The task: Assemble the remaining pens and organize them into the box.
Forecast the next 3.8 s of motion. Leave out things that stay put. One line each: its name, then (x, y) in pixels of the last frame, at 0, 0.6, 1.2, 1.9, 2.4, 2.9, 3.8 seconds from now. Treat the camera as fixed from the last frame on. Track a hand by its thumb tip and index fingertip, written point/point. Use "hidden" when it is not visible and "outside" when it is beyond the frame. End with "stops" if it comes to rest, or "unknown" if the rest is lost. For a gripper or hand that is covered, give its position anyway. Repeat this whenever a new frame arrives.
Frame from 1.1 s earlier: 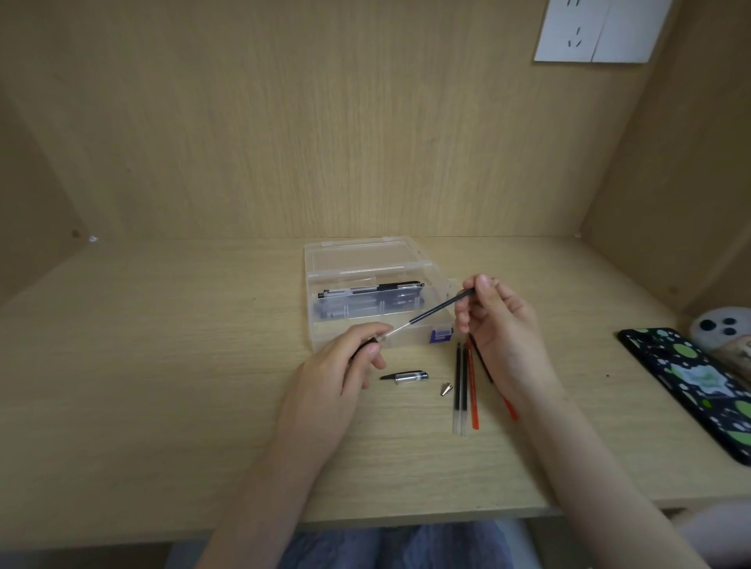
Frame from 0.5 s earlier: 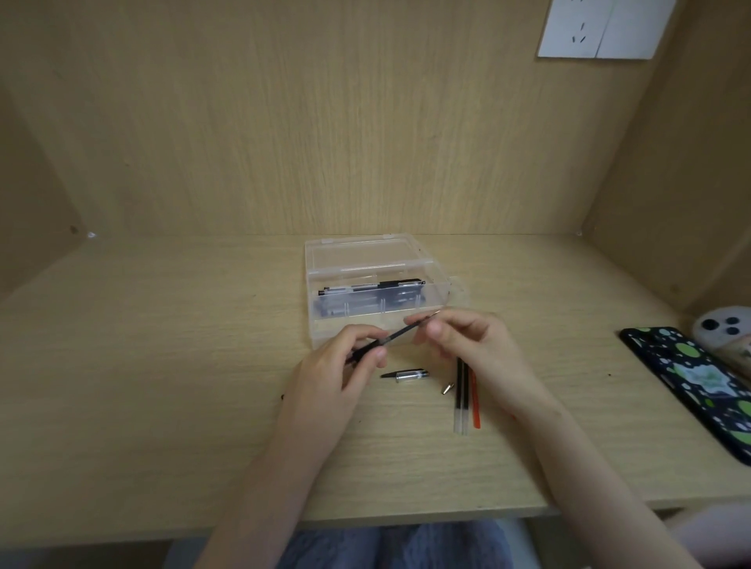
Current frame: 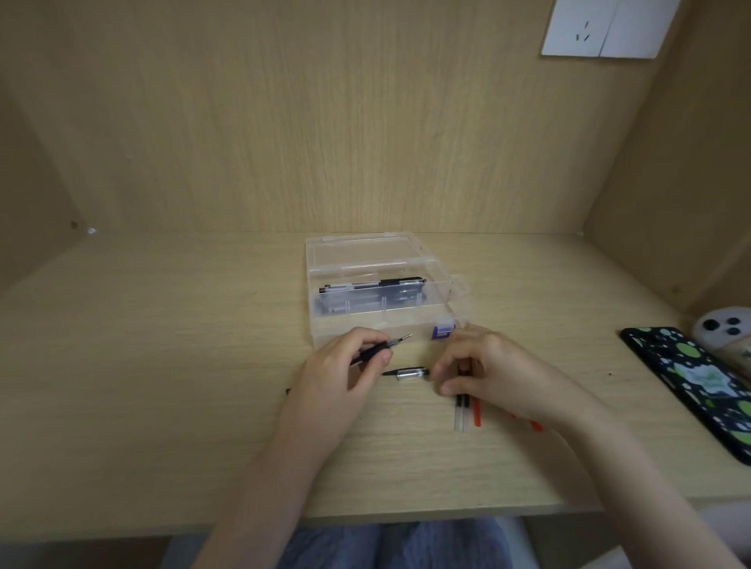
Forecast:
silver cone pen tip: (447, 386) (445, 387) (431, 320) (412, 342) (412, 350) (408, 342) (401, 330)
left hand: (389, 355)/(394, 343) (389, 356)/(395, 343) (390, 356)/(394, 346) (392, 358)/(396, 348) (397, 365)/(399, 352) (399, 369)/(403, 356) (380, 348)/(387, 329)
right hand: (437, 392)/(432, 381) (446, 391)/(447, 385) (438, 321)/(430, 316) (414, 348)/(412, 338) (405, 355)/(405, 344) (403, 353)/(409, 361) (410, 382)/(402, 365)

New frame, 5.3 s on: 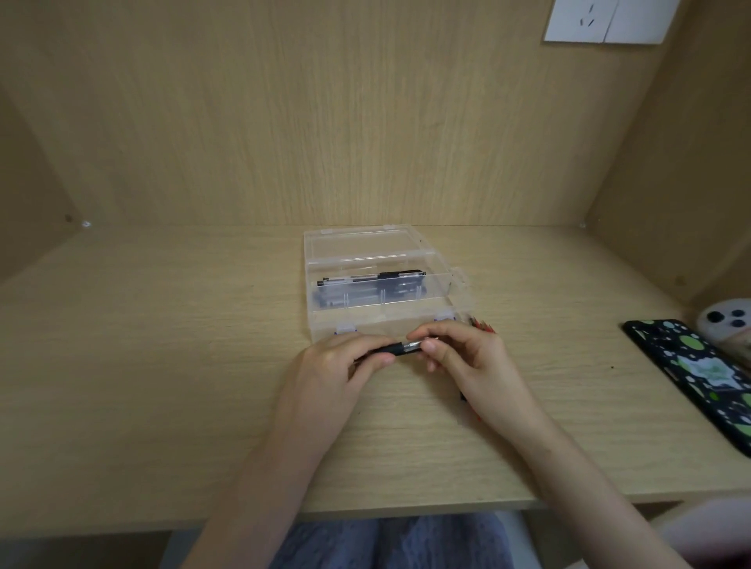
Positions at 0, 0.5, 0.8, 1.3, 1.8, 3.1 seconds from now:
clear pen barrel with black grip: (385, 350) (391, 256) (367, 273) (373, 277) stops
clear pen cap with black clip: (417, 345) (441, 250) (404, 261) hidden hidden hidden
bunch of red and black refills: (482, 330) (482, 330) (482, 330) (482, 330) (466, 360) (401, 371)
left hand: (398, 358)/(398, 340) (416, 367)/(419, 359) (414, 376)/(417, 370) (405, 367)/(415, 348) (482, 379)/(435, 325) (361, 370)/(377, 376)
right hand: (421, 341)/(407, 337) (444, 245)/(431, 240) (407, 259)/(399, 254) (530, 340)/(516, 329) (504, 364)/(478, 361) (495, 358)/(480, 356)

